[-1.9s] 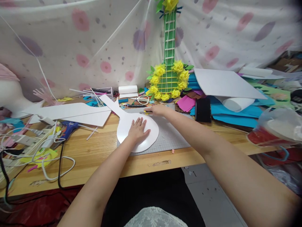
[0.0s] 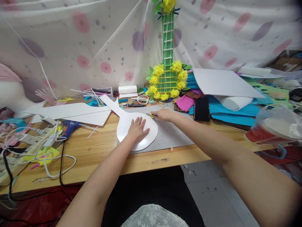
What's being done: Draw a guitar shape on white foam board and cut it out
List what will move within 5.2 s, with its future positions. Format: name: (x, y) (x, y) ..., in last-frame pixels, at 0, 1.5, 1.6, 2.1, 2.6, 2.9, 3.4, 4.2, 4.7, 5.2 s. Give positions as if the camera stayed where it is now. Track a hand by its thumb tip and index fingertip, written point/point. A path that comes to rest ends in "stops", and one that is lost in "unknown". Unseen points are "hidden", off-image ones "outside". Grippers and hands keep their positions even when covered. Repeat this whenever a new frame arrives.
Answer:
yellow and black utility knife: (155, 116) (166, 127) (167, 128) (167, 116) (150, 114) (149, 113) (150, 113) (192, 113) (162, 114) (150, 112)
right hand: (155, 118)/(151, 113) (160, 125)/(157, 120) (160, 126)/(157, 121) (166, 119)/(163, 113) (149, 115)/(147, 110) (150, 114)/(146, 110) (150, 114)/(147, 110) (190, 117)/(198, 103) (157, 114)/(158, 110) (150, 115)/(147, 110)

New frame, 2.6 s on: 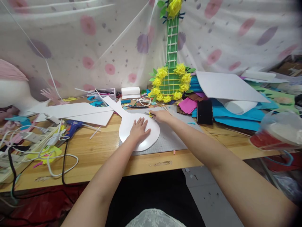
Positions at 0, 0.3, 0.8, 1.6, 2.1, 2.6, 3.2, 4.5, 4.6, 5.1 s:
yellow and black utility knife: (153, 115) (152, 114) (153, 114) (196, 115) (165, 115) (153, 113) (155, 113) (169, 124) (170, 125) (170, 116)
right hand: (152, 116)/(150, 111) (152, 115)/(148, 111) (153, 115)/(150, 112) (193, 120)/(201, 106) (159, 116)/(161, 111) (152, 116)/(150, 111) (155, 116)/(150, 111) (163, 125)/(160, 122) (164, 126)/(162, 122) (169, 117)/(169, 111)

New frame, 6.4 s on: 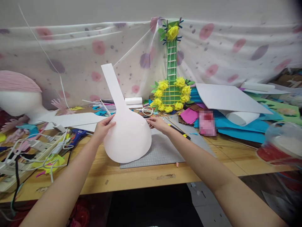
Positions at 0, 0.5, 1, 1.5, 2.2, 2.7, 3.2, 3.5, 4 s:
white guitar-shaped foam board cutout: (126, 129) (127, 134) (132, 132) (137, 120) (142, 131) (135, 128) (131, 132) (136, 139) (135, 135)
yellow and black utility knife: (179, 131) (179, 131) (179, 131) (179, 131) (179, 131) (179, 131) (179, 131) (179, 131) (171, 127)
left hand: (117, 122)/(115, 115) (118, 124)/(116, 117) (120, 123)/(120, 117) (111, 113)/(120, 114) (128, 130)/(130, 127) (121, 121)/(121, 122) unknown
right hand: (148, 120)/(145, 121) (160, 125)/(159, 125) (157, 127)/(155, 127) (155, 125)/(152, 123) (158, 132)/(155, 130) (153, 127)/(153, 127) (154, 127)/(151, 124) (149, 124)/(147, 123) (170, 131)/(172, 123)

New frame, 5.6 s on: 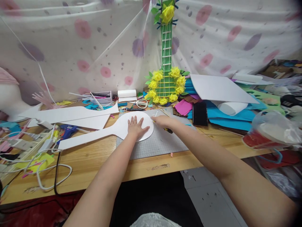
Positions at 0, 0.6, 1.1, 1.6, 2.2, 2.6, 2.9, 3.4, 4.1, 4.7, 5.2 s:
white guitar-shaped foam board cutout: (130, 127) hidden hidden hidden hidden hidden (130, 127) (132, 131) (138, 131) (150, 140) (144, 144)
yellow and black utility knife: hidden (163, 121) (159, 120) (160, 121) (162, 123) (165, 129) (169, 127) (170, 119) (166, 119) (169, 119) (174, 120)

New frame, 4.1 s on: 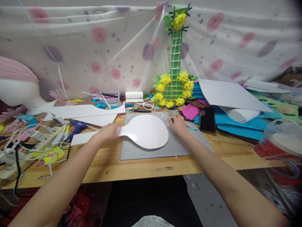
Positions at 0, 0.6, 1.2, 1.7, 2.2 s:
white guitar-shaped foam board cutout: (143, 131) (156, 141) (149, 144) (140, 147) (140, 145)
yellow and black utility knife: (173, 121) (176, 122) (179, 124) stops
left hand: (117, 134)/(121, 126) (124, 115)/(139, 109) (123, 111)/(123, 105) (133, 126)/(135, 125) (132, 123)/(133, 124)
right hand: (169, 119)/(171, 114) (162, 117)/(156, 117) (159, 126)/(157, 125) (154, 134)/(154, 131) (153, 130)/(156, 131)

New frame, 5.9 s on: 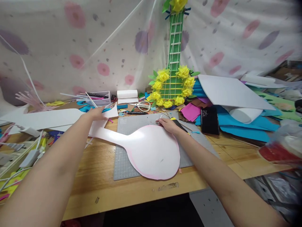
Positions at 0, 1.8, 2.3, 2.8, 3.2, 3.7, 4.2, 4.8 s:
white guitar-shaped foam board cutout: (148, 149) (146, 187) stops
yellow and black utility knife: (178, 124) (178, 124) (178, 124) (178, 124) (178, 124) (175, 122) (179, 111) (186, 125)
long white foam board offcut: (58, 117) (125, 128) (135, 143) (146, 140) (147, 140) (149, 139) (142, 126) (139, 124)
left hand: (108, 118)/(106, 108) (46, 121)/(53, 113) (80, 125)/(89, 121) (90, 126)/(85, 116) (107, 142)/(114, 136) (105, 136)/(112, 126) (111, 145)/(111, 138) (111, 140)/(112, 129)
right hand: (157, 119)/(155, 123) (168, 110)/(161, 113) (138, 154)/(137, 128) (121, 150)/(122, 132) (118, 151)/(120, 137) (174, 127)/(179, 122) (179, 116)/(182, 110) (183, 126)/(188, 119)

